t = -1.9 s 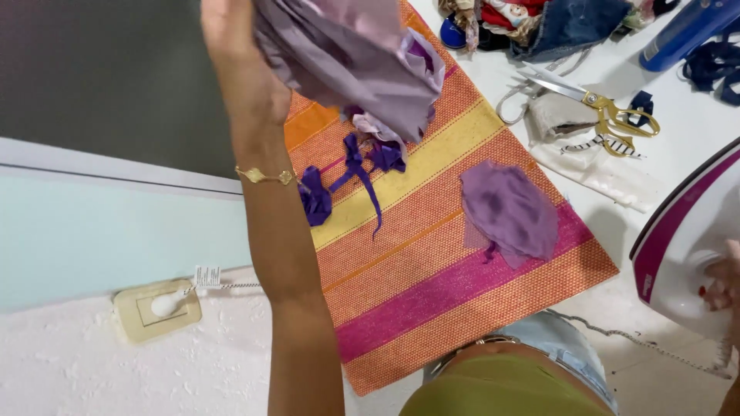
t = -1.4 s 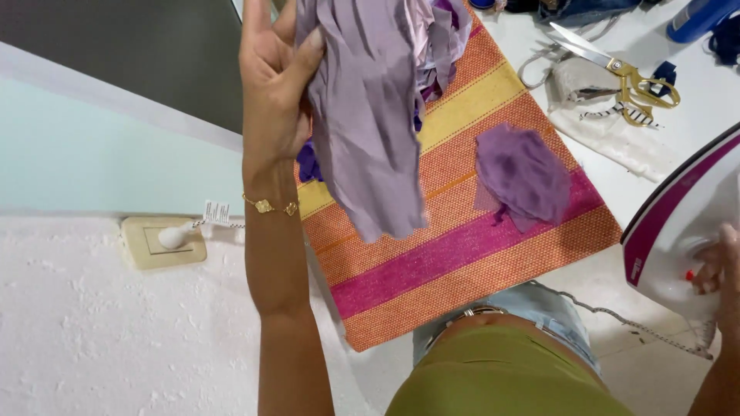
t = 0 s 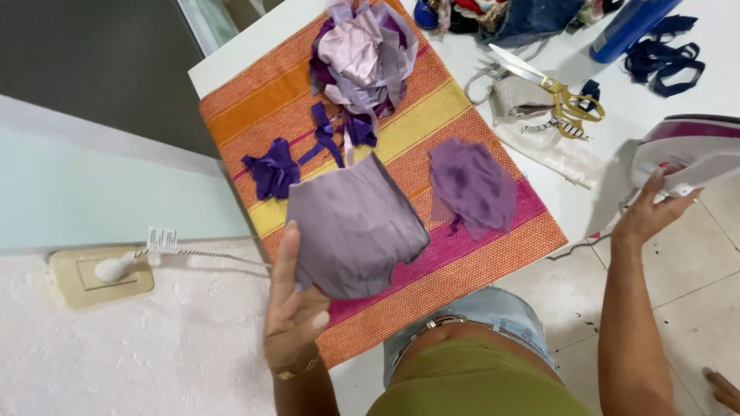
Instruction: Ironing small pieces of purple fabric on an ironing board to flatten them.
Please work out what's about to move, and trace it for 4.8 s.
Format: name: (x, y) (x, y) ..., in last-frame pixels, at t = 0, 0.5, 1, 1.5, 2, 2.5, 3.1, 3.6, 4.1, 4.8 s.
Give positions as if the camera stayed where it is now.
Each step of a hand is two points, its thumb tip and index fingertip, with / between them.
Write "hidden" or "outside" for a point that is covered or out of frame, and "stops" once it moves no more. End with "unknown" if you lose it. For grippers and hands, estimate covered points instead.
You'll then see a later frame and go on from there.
white and magenta iron: (688, 154) (637, 166) (637, 166) (637, 166) (637, 166) (637, 166) (637, 166) (656, 160) (678, 153) (587, 200)
lavender satin fabric piece: (353, 229) (357, 260) (379, 256) (405, 248) (404, 227) (393, 223) (394, 227) (395, 220) stops
stack of sheer purple fabric pieces: (473, 186) (473, 186) (473, 186) (473, 186) (473, 186) (473, 186) (460, 150) (458, 142) stops
left hand: (331, 313)/(290, 229) (334, 352)/(305, 290) (272, 284)/(251, 260) (362, 178)/(344, 177) (360, 201)/(339, 193) (349, 183)/(333, 180) (366, 170)/(357, 166) (368, 151)/(368, 147) (410, 267)/(390, 246) (404, 296)/(387, 289)
right hand: (664, 172)/(706, 170) (425, 256)/(397, 230) (407, 217)/(411, 224) (400, 196)/(399, 187) (398, 177)/(401, 165) (475, 149)/(479, 122) (456, 138)/(465, 124) (437, 240)/(449, 216) (669, 180)/(708, 187) (580, 205)/(598, 217)

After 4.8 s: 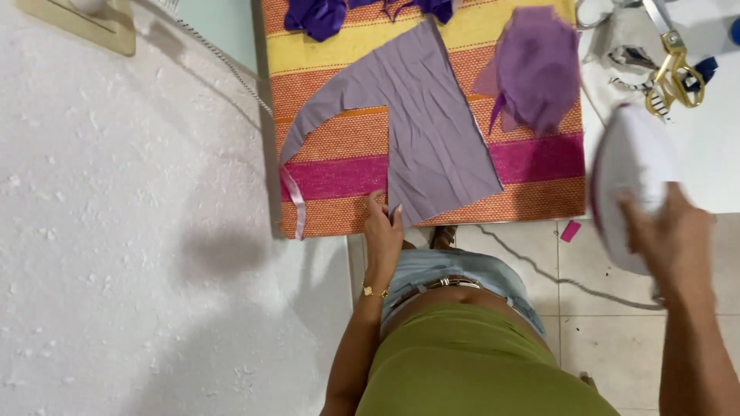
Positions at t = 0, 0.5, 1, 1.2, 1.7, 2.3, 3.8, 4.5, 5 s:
white and magenta iron: (635, 185) (426, 117) (408, 139) (429, 149) (421, 122) (370, 158) (423, 118) (510, 222) (620, 267)
lavender satin fabric piece: (425, 127) (411, 113) (405, 88) (408, 90) (402, 108) (425, 103) (407, 117) (424, 127) (446, 169)
left hand: (398, 207)/(384, 193) (386, 211)/(373, 193) (398, 183)/(386, 164) (404, 139)/(402, 110) (371, 171)/(355, 149) (377, 217)/(361, 206) (376, 230)/(366, 220) (458, 211)/(457, 187) (501, 219)/(505, 208)
right hand: (630, 185)/(635, 206) (441, 132)/(459, 141) (425, 141)/(446, 150) (443, 152)/(463, 163) (422, 143)/(444, 148) (386, 173)/(409, 168) (422, 134)/(445, 134) (518, 228)/(531, 238) (606, 263)/(622, 269)

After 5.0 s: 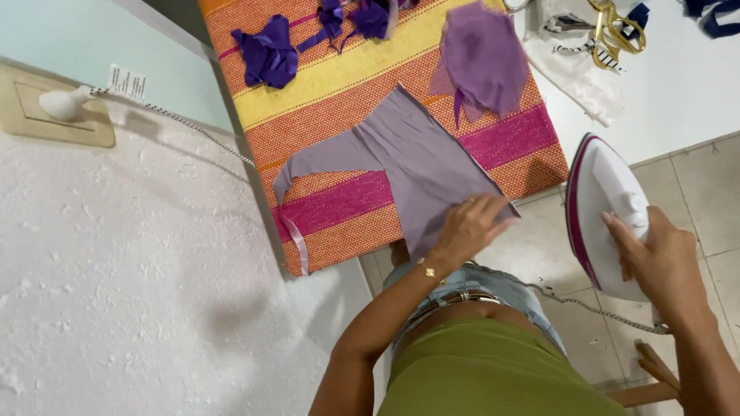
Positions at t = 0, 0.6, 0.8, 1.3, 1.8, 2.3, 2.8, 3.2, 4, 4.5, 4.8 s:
white and magenta iron: (609, 217) (435, 127) (414, 162) (428, 121) (405, 158) (369, 161) (354, 180) (329, 204) (369, 166) (402, 149) (418, 134)
lavender satin fabric piece: (425, 171) (409, 166) (417, 142) (401, 168) (416, 142) (419, 145) (408, 151) (408, 156) (419, 149) (400, 157) (385, 166)
left hand: (491, 204)/(491, 192) (352, 157)/(340, 156) (344, 158)/(334, 163) (343, 159)/(333, 161) (343, 159)/(332, 162) (321, 191)/(311, 191) (292, 207)/(288, 213) (278, 226)/(276, 226) (276, 227)/(274, 225) (357, 165)/(333, 142) (355, 168)/(334, 144)
right hand: (602, 218)/(621, 220) (414, 130)/(436, 133) (397, 151)/(418, 147) (399, 130)/(423, 130) (389, 145)/(409, 147) (345, 159)/(367, 155) (327, 177)/(349, 174) (303, 212)/(324, 201) (338, 157)/(362, 158) (380, 138)/(405, 143) (392, 123)/(422, 129)

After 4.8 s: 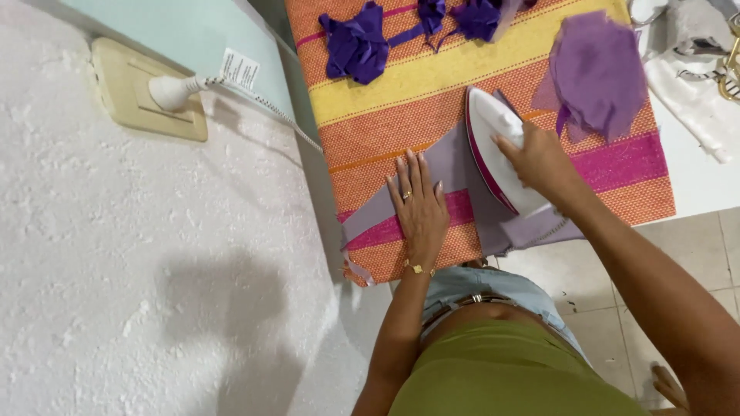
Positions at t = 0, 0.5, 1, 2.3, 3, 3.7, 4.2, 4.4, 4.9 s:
white and magenta iron: (504, 150) (524, 178) (616, 223) (679, 192) (679, 192) (656, 202) (459, 143) (415, 121) (426, 119)
lavender satin fabric piece: (476, 185) (476, 184) (498, 194) (536, 246) (518, 208) (526, 205) (515, 216) (517, 210) (516, 208)
left hand: (440, 183)/(422, 155) (437, 185)/(415, 158) (510, 124)/(485, 107) (411, 283)/(430, 273) (406, 134)/(398, 134) (388, 120)/(375, 123) (370, 106)/(348, 112) (352, 96)/(339, 103) (341, 95)/(334, 96)
right hand: (489, 140)/(516, 148) (514, 180)/(531, 183) (617, 218)/(631, 214) (710, 229)/(687, 217) (599, 218)/(600, 195) (644, 213)/(665, 218) (460, 161)/(474, 149) (414, 137)/(428, 126) (425, 139)/(441, 129)

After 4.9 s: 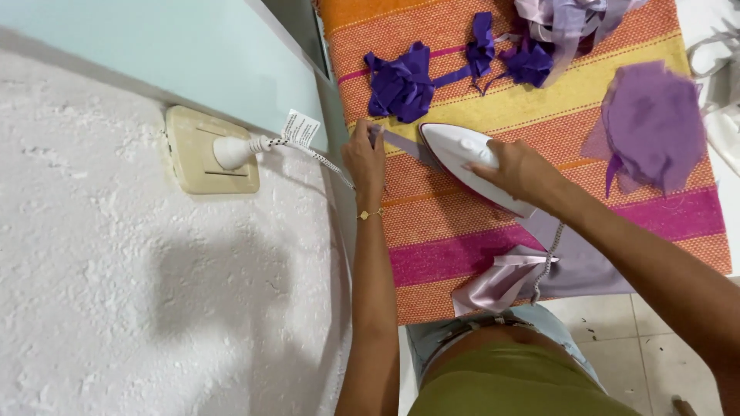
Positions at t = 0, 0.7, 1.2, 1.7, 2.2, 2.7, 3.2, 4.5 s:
white and magenta iron: (476, 165) (572, 227) (717, 277) outside outside outside stops
lavender satin fabric piece: (561, 254) (545, 265) (568, 249) (538, 236) (571, 282) (591, 347) (518, 292) (563, 201)
left hand: (383, 129)/(377, 130) (379, 129)/(372, 130) (435, 149)/(430, 139) (624, 263)/(630, 243) (646, 277)/(668, 276) (703, 353)/(727, 348) (488, 251)/(487, 232) (512, 258)/(538, 255)
right hand: (469, 179)/(484, 167) (562, 235)/(574, 216) (700, 283)/(700, 281) outside (681, 262)/(717, 242) (713, 331)/outside (672, 290)/(669, 283) (615, 256)/(619, 237)

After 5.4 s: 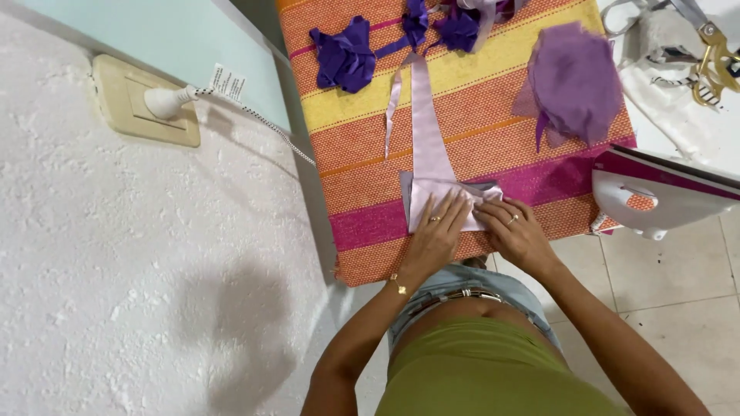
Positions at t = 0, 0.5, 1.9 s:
lavender satin fabric piece: (445, 199) (424, 171) (604, 49)
left hand: (457, 227)/(472, 203) (400, 153)/(413, 158) (592, 45)/(583, 34)
right hand: (485, 225)/(473, 212) (456, 232)/(452, 214) (640, 24)/(614, 28)

